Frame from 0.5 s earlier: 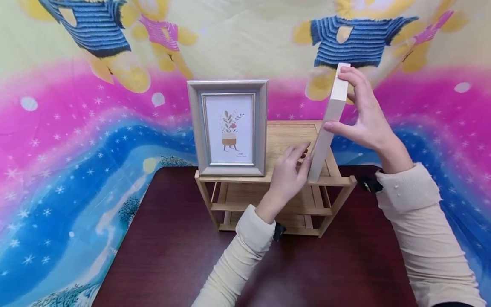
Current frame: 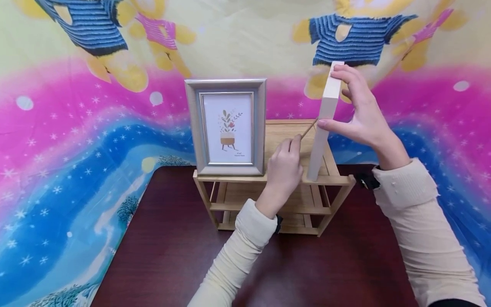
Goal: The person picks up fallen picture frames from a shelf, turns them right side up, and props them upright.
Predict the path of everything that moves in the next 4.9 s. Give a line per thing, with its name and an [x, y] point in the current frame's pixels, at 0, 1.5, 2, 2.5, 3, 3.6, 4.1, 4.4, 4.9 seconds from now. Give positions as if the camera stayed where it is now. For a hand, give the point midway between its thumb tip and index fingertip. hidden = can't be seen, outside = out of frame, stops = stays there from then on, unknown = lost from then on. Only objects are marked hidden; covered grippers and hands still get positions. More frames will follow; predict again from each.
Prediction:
left hand: [299, 145] [314, 152] [317, 149] [315, 147] [314, 147] [310, 145] [310, 147] [307, 147] [301, 148]
right hand: [328, 97] [313, 103] [309, 104] [319, 91] [321, 81] [326, 80] [329, 80] [333, 80] [348, 74]

